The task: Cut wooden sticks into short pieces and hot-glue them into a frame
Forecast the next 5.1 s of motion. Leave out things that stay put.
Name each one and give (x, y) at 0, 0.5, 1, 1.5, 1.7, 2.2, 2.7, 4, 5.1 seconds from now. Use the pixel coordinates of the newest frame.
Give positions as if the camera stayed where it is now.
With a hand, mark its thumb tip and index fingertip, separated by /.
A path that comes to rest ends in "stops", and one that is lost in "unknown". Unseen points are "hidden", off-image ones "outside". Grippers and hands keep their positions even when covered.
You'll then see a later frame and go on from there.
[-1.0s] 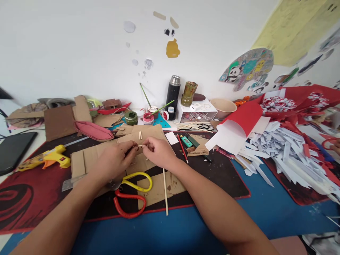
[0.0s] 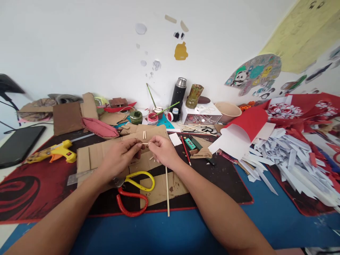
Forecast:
short wooden stick piece: (145, 144) (144, 143) (140, 139) (133, 135) (134, 135) (141, 143) (134, 134) (143, 134) (142, 137)
left hand: (143, 144)/(140, 154) (143, 139)/(137, 156) (136, 135)/(130, 152) (129, 131)/(127, 146) (130, 131)/(128, 146) (141, 140)/(134, 154) (138, 134)/(134, 146) (143, 139)/(142, 138) (148, 142)/(145, 137)

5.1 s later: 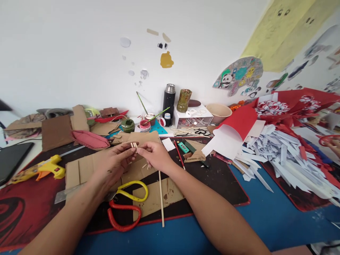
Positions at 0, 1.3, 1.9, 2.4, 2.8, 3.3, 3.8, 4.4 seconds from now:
short wooden stick piece: (132, 145) (130, 155) (132, 154) (131, 156) (131, 154) (131, 152) (132, 152) (137, 155)
bunch of short wooden stick pieces: (134, 145) (132, 156) (133, 154) (132, 155) (132, 153) (132, 152) (133, 152) (138, 155)
left hand: (139, 150)/(136, 145) (133, 156)/(134, 155) (134, 155)/(135, 157) (131, 152)/(134, 158) (133, 154)/(131, 162) (136, 158)/(133, 161) (137, 158)/(132, 162) (139, 159)/(137, 163)
right hand: (135, 149)/(137, 153) (129, 165)/(128, 150) (132, 162)/(129, 149) (129, 164)/(128, 148) (131, 162)/(128, 147) (132, 162)/(128, 147) (134, 151)/(133, 148) (135, 151)/(138, 152)

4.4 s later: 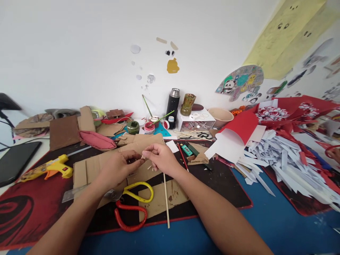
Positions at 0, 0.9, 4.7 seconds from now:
short wooden stick piece: (143, 157) (143, 155) (107, 131)
bunch of short wooden stick pieces: (144, 157) (145, 155) (110, 132)
left hand: (146, 160)/(143, 164) (148, 159)/(143, 165) (108, 137)/(102, 142)
right hand: (141, 152)/(143, 154) (142, 150)/(145, 154) (138, 158)/(141, 161)

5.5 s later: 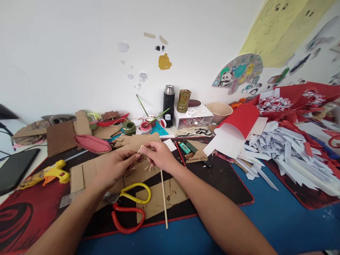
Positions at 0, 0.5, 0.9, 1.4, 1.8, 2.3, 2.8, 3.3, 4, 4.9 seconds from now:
short wooden stick piece: (140, 149) (139, 153) (132, 148) (128, 144) (119, 139) (112, 137) (99, 133) (71, 129) (49, 191) (51, 183)
bunch of short wooden stick pieces: (141, 149) (139, 153) (140, 158) (140, 162) (134, 167) stops
yellow hot glue gun: (49, 174) (49, 174) (49, 174) (49, 174) (49, 174) (49, 174) (49, 174) (49, 174) (50, 173) (60, 157)
scissors with red and yellow handles: (121, 202) (121, 202) (121, 202) (121, 202) (121, 202) (122, 201) (120, 204) (120, 204) (123, 209) (123, 209)
left hand: (144, 155)/(141, 162) (140, 154)/(138, 157) (133, 152)/(132, 151) (129, 148)/(129, 147) (118, 144)/(120, 144) (112, 141)/(115, 140) (99, 137)/(99, 137) (75, 133)/(75, 134) (43, 194)/(54, 193) (49, 187)/(63, 180)
right hand: (139, 148)/(141, 152) (137, 152)/(140, 157) (138, 157)/(141, 161) (140, 161)/(145, 160) (135, 156)/(139, 157) (126, 223)/(125, 199) (119, 213)/(124, 197) (109, 213)/(118, 198) (46, 178)/(63, 174) (52, 168)/(62, 163)

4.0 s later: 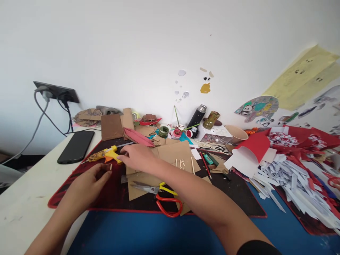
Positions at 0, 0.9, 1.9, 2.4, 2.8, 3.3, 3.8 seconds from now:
short wooden stick piece: (111, 167) (120, 161) (135, 173) (123, 171) (135, 170) (130, 170) (159, 148)
yellow hot glue gun: (107, 154) (110, 142) (102, 143) (99, 131) (97, 121) (138, 124) (158, 140)
pink boat-shaped craft piece: (139, 137) (139, 137) (139, 137) (139, 137) (134, 134) (120, 144) (122, 144)
left hand: (111, 169)/(110, 170) (124, 164)/(123, 162) (133, 177)/(133, 176) (126, 176)/(123, 171) (138, 172)/(136, 166) (132, 177)/(130, 170) (164, 151)/(157, 151)
right hand: (115, 157)/(121, 157) (112, 150)/(116, 148) (101, 154)/(110, 148) unknown

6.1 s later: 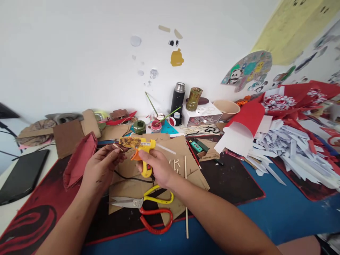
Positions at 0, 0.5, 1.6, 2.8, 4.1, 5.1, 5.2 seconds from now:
short wooden stick piece: (116, 147) (115, 146) (116, 148) (130, 157) (123, 151) stops
yellow hot glue gun: (140, 147) (141, 151) (144, 146) (151, 146) (145, 153) stops
left hand: (121, 149)/(118, 149) (117, 148)/(116, 148) (117, 148)/(117, 150) (132, 158)/(131, 160) (125, 151)/(122, 152) stops
right hand: (139, 150)/(136, 160) (137, 154)/(136, 164) (140, 148)/(137, 157) (140, 148)/(143, 160) (137, 156)/(141, 165) (137, 157)/(145, 170) (137, 158)/(144, 170)

